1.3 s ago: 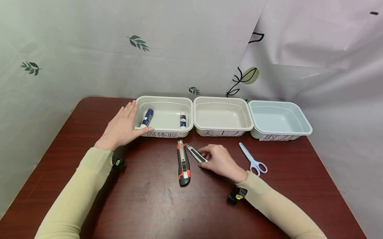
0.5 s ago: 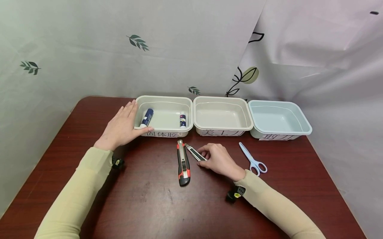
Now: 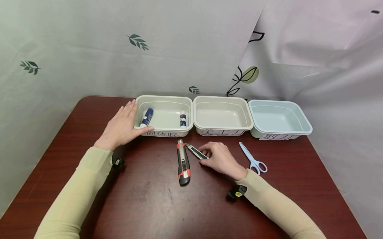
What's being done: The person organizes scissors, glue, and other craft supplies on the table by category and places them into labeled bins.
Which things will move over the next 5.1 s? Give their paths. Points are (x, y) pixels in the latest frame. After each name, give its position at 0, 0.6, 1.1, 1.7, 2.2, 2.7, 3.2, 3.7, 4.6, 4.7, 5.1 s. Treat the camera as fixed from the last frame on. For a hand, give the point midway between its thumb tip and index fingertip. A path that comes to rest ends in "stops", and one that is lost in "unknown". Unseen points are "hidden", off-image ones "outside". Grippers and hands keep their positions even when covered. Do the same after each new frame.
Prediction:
small black and silver utility knife: (198, 154) (200, 151) (207, 141) (220, 119) (229, 103) (229, 105) (223, 111) (222, 119) stops
right hand: (197, 157) (202, 154) (208, 145) (221, 124) (229, 105) (228, 104) (223, 106) (224, 101) (222, 100) (221, 100) (217, 101)

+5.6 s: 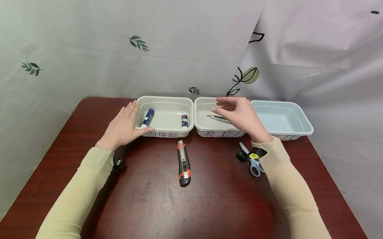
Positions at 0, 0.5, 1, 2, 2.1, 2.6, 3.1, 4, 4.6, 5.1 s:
large red and black utility knife: (184, 163) (184, 163) (184, 163) (184, 163) (184, 163) (184, 163) (183, 163) (180, 165) (176, 166) (176, 165)
right hand: (211, 105) (205, 111) (195, 124) (183, 154) (182, 155) (180, 157) (178, 156) (171, 163) (168, 168) (170, 168)

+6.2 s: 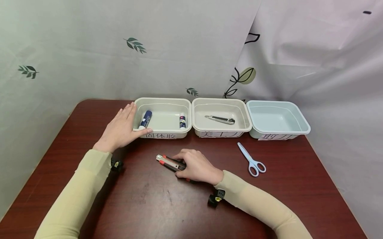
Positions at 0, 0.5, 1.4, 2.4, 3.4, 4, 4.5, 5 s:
large red and black utility knife: (175, 166) (181, 163) (207, 136) (225, 99) (216, 119) (212, 124) stops
right hand: (170, 168) (177, 164) (202, 133) (222, 96) (214, 118) (212, 116) (214, 108) (218, 104)

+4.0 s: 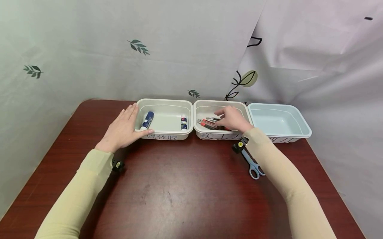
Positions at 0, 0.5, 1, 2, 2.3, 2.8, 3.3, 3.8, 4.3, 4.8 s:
right hand: (213, 118) (216, 110) (220, 106) (228, 111) (230, 116) (232, 120) (238, 122) (243, 127) (247, 134) (252, 142)

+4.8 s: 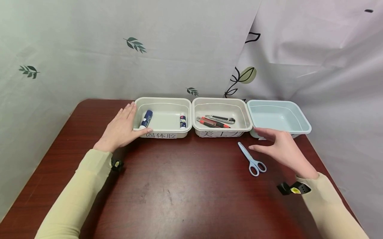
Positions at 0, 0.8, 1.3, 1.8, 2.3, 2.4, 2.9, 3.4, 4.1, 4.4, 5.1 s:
light blue scissors: (251, 160) (251, 160) (252, 161) (251, 158) (251, 158) (251, 158) (251, 159) (251, 159) (254, 153) (255, 148) (265, 130)
right hand: (251, 140) (251, 157) (250, 163) (256, 161) (259, 163) (259, 162) (257, 164) (257, 165) (260, 159) (261, 154) (270, 135)

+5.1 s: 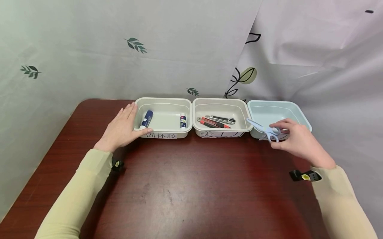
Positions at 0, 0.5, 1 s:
light blue scissors: (265, 130) (271, 116) (276, 112)
right hand: (270, 136) (277, 122) (280, 116)

